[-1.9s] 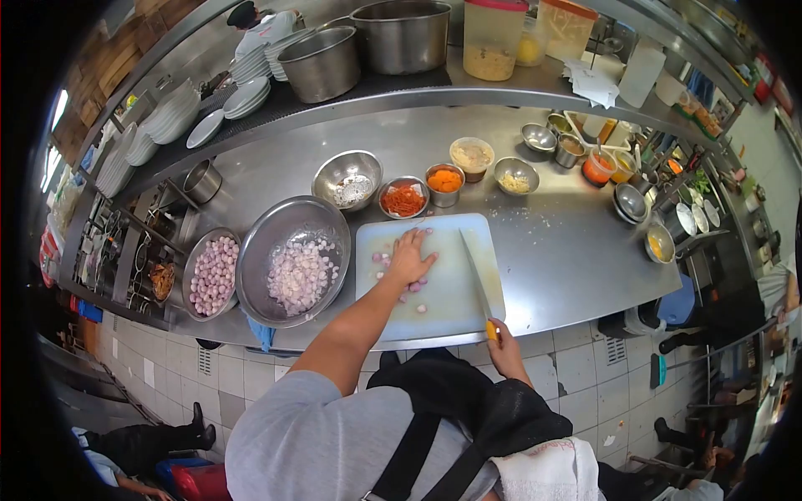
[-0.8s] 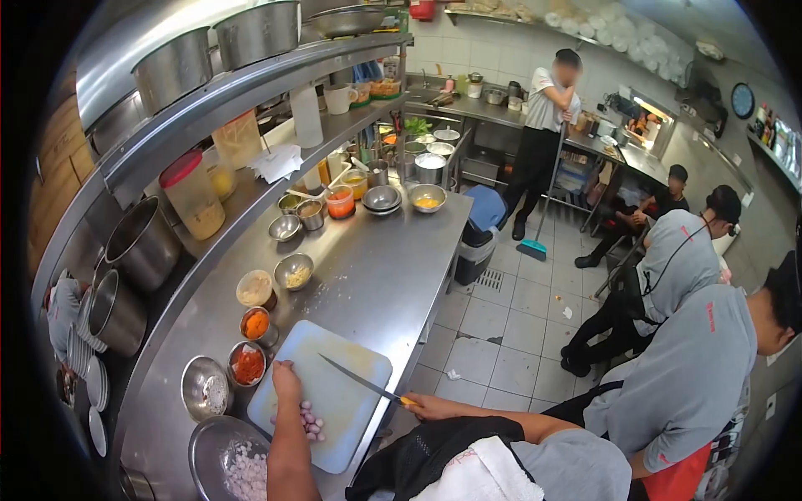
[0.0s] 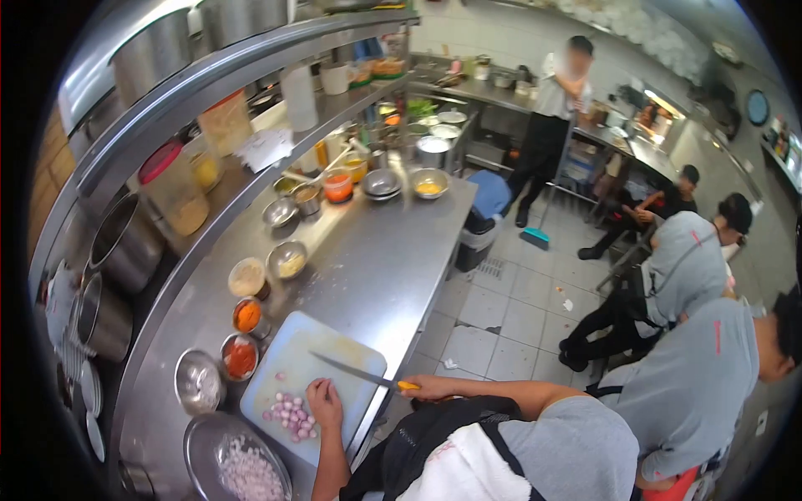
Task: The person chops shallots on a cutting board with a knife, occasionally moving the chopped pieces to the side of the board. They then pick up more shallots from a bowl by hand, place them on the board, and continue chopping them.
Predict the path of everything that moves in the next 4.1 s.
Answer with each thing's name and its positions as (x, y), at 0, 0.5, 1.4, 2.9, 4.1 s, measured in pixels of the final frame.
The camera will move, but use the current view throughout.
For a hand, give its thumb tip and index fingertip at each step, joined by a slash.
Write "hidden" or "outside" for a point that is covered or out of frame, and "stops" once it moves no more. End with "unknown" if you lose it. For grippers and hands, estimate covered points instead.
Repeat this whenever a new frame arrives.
right hand: (401, 389)/(404, 388) (401, 386)/(407, 384) (414, 391)/(389, 379) stops

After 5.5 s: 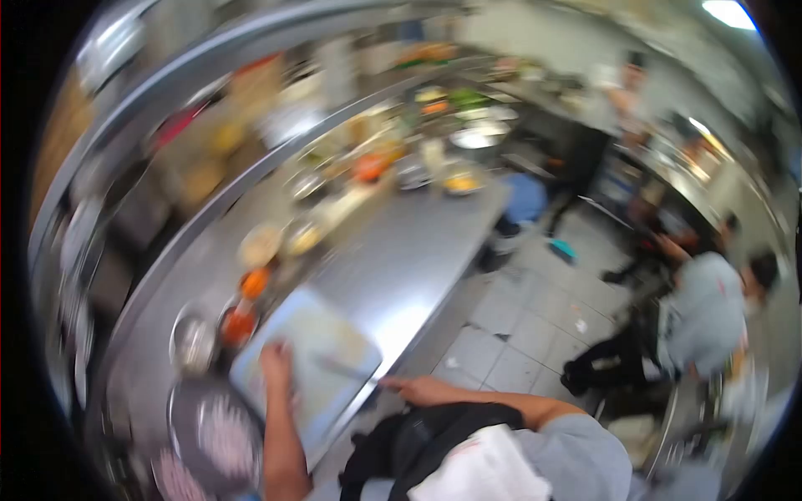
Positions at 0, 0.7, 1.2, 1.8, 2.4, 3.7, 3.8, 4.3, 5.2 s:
peeled shallot: (279, 347) (325, 377) (329, 374) (327, 374) (324, 373) (325, 372) (325, 372) (326, 373) hidden
left hand: (288, 344)/(284, 341) (332, 371)/(330, 370) (334, 371)/(333, 370) (330, 373)/(328, 371) (329, 374)/(327, 372) stops

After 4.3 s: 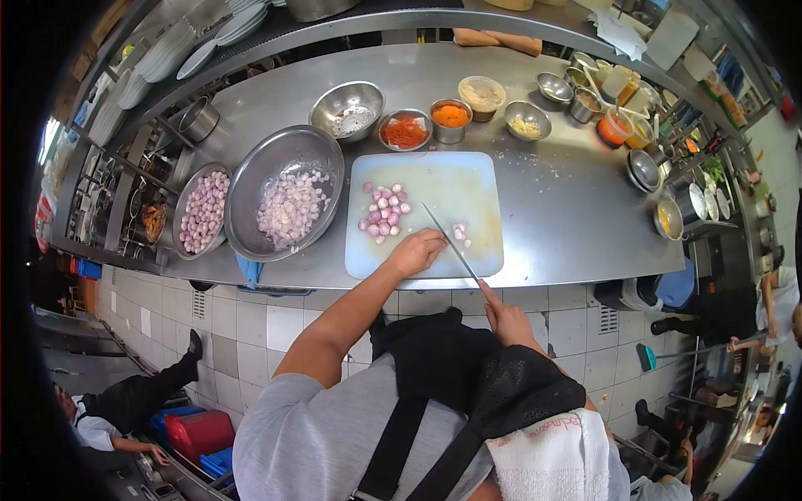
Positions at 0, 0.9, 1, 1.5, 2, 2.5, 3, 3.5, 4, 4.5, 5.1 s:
yellow-handled kitchen knife: (457, 253) (462, 260) (462, 263) (466, 257) (460, 260) (463, 267) (474, 254) (468, 268) (464, 261) (462, 263) (468, 268)
left hand: (439, 246)/(444, 243) (438, 247)/(443, 243) (438, 247)/(443, 243) (443, 243)/(440, 236) (437, 241)/(440, 240) (436, 240)/(439, 240) (428, 232)/(432, 227) (418, 218)/(417, 208) (439, 245)/(439, 240) (440, 241)/(440, 238) (439, 235)/(440, 232)

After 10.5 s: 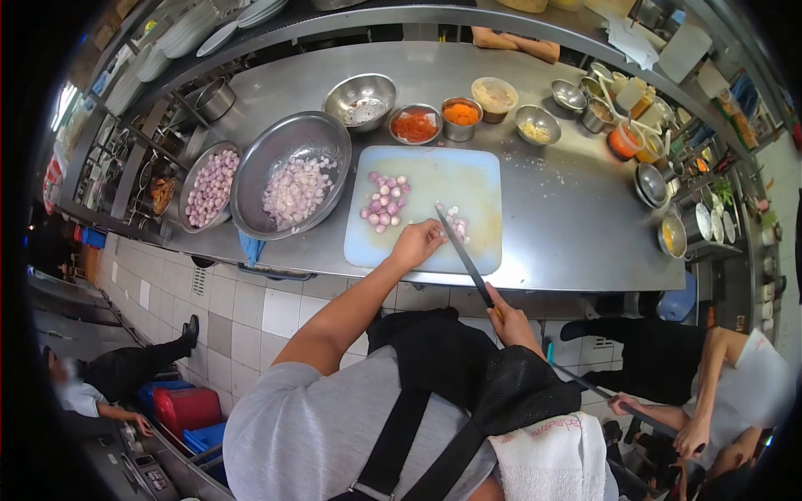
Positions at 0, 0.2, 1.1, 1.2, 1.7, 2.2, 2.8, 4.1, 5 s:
left hand: (442, 236)/(440, 227) (436, 234)/(438, 229) (437, 233)/(440, 231) (438, 233)/(440, 231) (436, 235)/(439, 231) (407, 189)/(408, 185) (439, 236)/(440, 232) stops

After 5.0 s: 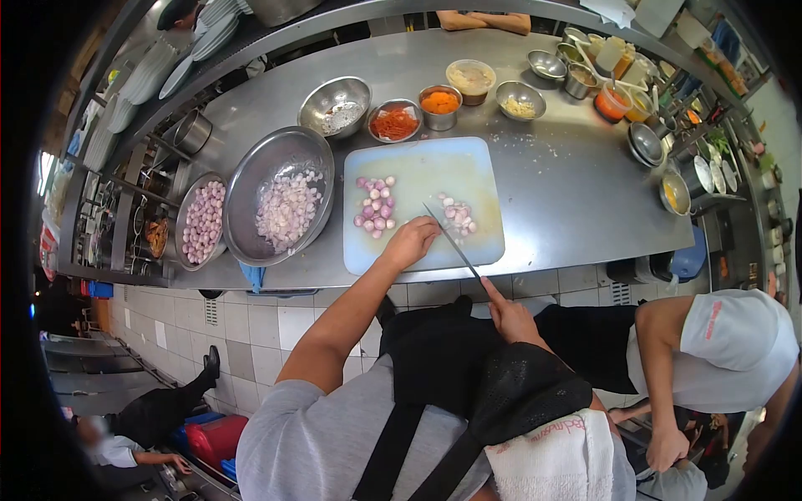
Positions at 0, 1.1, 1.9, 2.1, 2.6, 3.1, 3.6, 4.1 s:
peeled shallot: hidden hidden hidden hidden hidden hidden (390, 181) (435, 230)
left hand: (435, 234)/(438, 231) (435, 233)/(438, 229) (435, 229)/(440, 226) (434, 230)/(438, 226) (434, 230)/(437, 227) (434, 231)/(438, 227) (391, 180)/(390, 171) (438, 234)/(435, 222)

